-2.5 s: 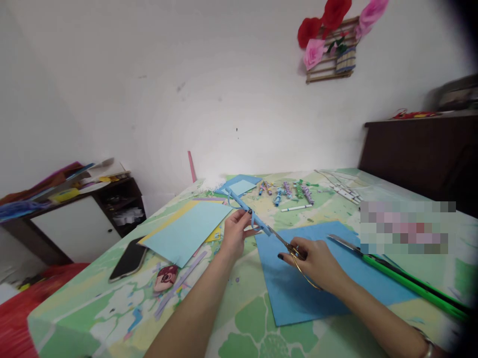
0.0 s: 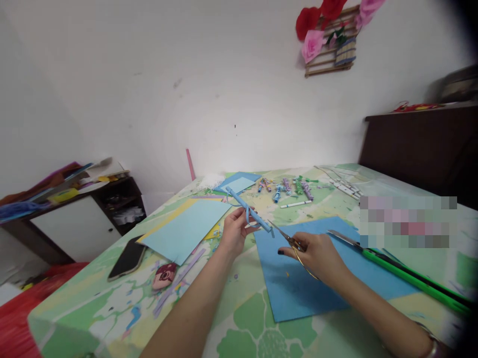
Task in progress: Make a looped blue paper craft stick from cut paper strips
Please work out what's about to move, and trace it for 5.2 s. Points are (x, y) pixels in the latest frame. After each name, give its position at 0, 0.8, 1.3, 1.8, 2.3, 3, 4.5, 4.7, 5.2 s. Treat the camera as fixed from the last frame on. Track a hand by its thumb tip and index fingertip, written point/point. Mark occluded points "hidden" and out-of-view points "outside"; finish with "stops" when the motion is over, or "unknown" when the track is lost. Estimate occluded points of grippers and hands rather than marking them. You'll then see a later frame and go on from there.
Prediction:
blue looped paper stick with dots: (249, 210) (260, 216) (264, 222) (282, 236) (289, 245) (285, 231) (275, 223) (272, 225) (275, 231)
metal scissors: (294, 245) (310, 244) (300, 243) hidden hidden (312, 246) stops
left hand: (253, 211)/(254, 209) (266, 226)/(269, 219) (268, 229)/(273, 224) (285, 243)/(290, 243) (295, 250)/(298, 252) (292, 244)/(288, 244) (277, 229)/(280, 232) (273, 232)/(277, 238) (279, 231)/(279, 231)
right hand: (280, 248)/(299, 254) (295, 237)/(292, 220) (306, 243)/(298, 234) (290, 236)/(293, 244) (292, 238)/(294, 248) (307, 224)/(306, 225) (281, 258)/(285, 258) (282, 262)/(284, 259) (282, 258)/(284, 253)

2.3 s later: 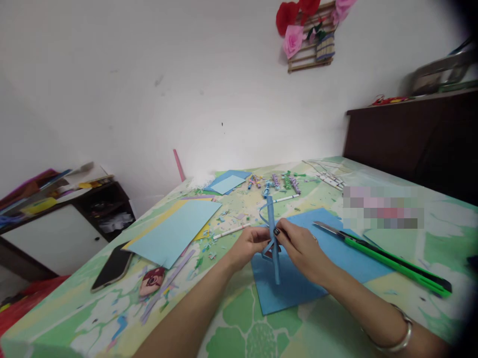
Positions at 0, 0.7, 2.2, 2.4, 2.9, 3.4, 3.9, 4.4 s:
blue looped paper stick with dots: (273, 239) (270, 225) (261, 218) (259, 220) (262, 226) (258, 226) (268, 237) (265, 228)
metal scissors: hidden (296, 238) (296, 238) (296, 238) (296, 238) (288, 235) (302, 226) (297, 223)
left hand: (278, 244)/(283, 245) (276, 238)/(274, 238) (263, 224)/(266, 227) (260, 228)/(263, 233) (265, 226)/(266, 226) (263, 226)/(260, 229) (270, 236)/(268, 234) (270, 226)/(264, 227)
right hand: (277, 232)/(279, 241) (291, 218)/(290, 219) (268, 253)/(272, 252) (269, 256)/(271, 253) (269, 252)/(272, 247) (300, 244)/(296, 236) (309, 234)/(307, 232) (310, 237)/(297, 227)

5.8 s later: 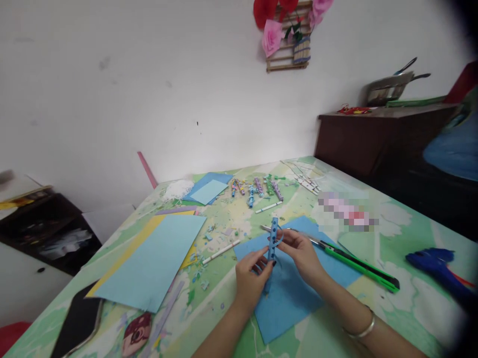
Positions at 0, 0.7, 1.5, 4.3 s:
blue looped paper stick with dots: (272, 251) (267, 256) (266, 252) (260, 215)
left hand: (272, 262)/(270, 248) (271, 265)/(270, 268) (270, 260)/(268, 258) unknown
right hand: (276, 243)/(274, 234) (269, 229)/(267, 223) (265, 225)/(266, 219) (298, 249)/(285, 235)

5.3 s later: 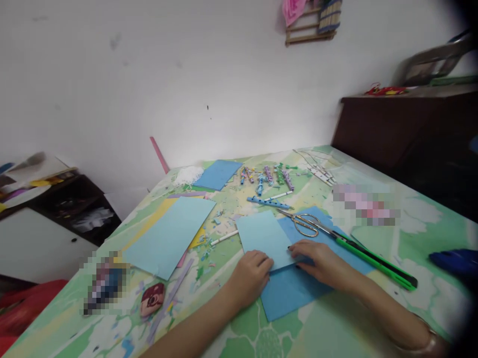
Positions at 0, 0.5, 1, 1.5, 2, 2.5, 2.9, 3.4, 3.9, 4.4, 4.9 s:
small light blue paper sheet: (265, 239) (269, 239) (272, 238) (278, 242) (281, 243) (281, 241) (280, 241) (281, 242) (282, 241) (283, 245) (285, 249)
left hand: (269, 273)/(277, 266) (263, 274)/(269, 265) (272, 274)/(278, 272) (275, 279)/(278, 283) (270, 268)/(265, 277) (270, 267)/(263, 276) (267, 269)/(262, 276) (264, 270)/(263, 269) (289, 284)/(297, 272) (288, 292)/(295, 274) (260, 295)/(272, 282)

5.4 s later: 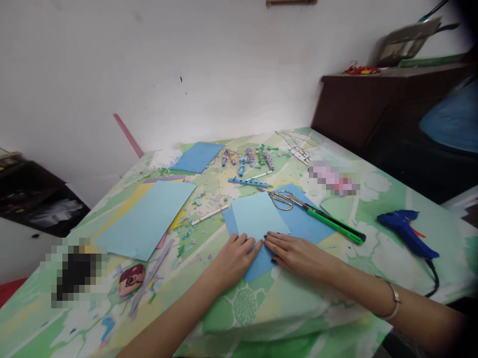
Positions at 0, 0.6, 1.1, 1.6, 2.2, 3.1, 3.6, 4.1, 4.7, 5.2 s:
green utility knife: (329, 221) (329, 221) (329, 221) (320, 216) (323, 227) (323, 231) (324, 235) (329, 236) (323, 232) (321, 232)
left hand: (254, 256)/(263, 243) (245, 258)/(251, 252) (237, 256)/(246, 254) (256, 248)/(263, 237) (267, 241)/(271, 236) (267, 236)/(284, 235) (268, 235)/(284, 235) (267, 235)/(285, 235) (280, 247)/(283, 242) (279, 241)/(280, 236)
right hand: (274, 258)/(263, 244) (287, 253)/(276, 240) (300, 247)/(289, 237) (317, 226)/(309, 218) (344, 229)/(330, 221) (343, 229)/(322, 224) (355, 237)/(326, 227) (358, 241)/(332, 229) (349, 236)/(328, 227) (342, 236)/(322, 226)

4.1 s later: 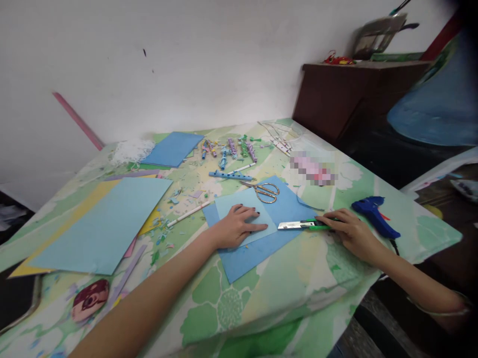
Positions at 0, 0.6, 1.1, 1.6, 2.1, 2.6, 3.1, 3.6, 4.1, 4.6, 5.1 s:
small light blue paper sheet: (243, 213) (239, 219) (237, 219) (237, 218) (239, 221) stops
green utility knife: (310, 226) (305, 223) (303, 222) (303, 223) (306, 228) (304, 230) (303, 233) (302, 235) (303, 233) (298, 236) (295, 238)
left hand: (252, 230)/(269, 229) (265, 241)/(268, 236) (264, 235)/(264, 231) (263, 237)/(266, 236) (256, 240)/(270, 237) (249, 237)/(268, 236) (249, 237)/(267, 237) (250, 238)/(268, 236) (252, 240)/(266, 227) (250, 244)/(261, 229) (252, 244)/(261, 231)
right hand: (336, 228)/(313, 219) (329, 225)/(310, 218) (322, 225)/(305, 217) (326, 225)/(306, 217) (327, 229)/(307, 222) (325, 229)/(306, 223) (326, 230)/(303, 225) (325, 234)/(300, 226) (327, 232)/(303, 225) (317, 236)/(296, 229) (320, 237)/(295, 231)

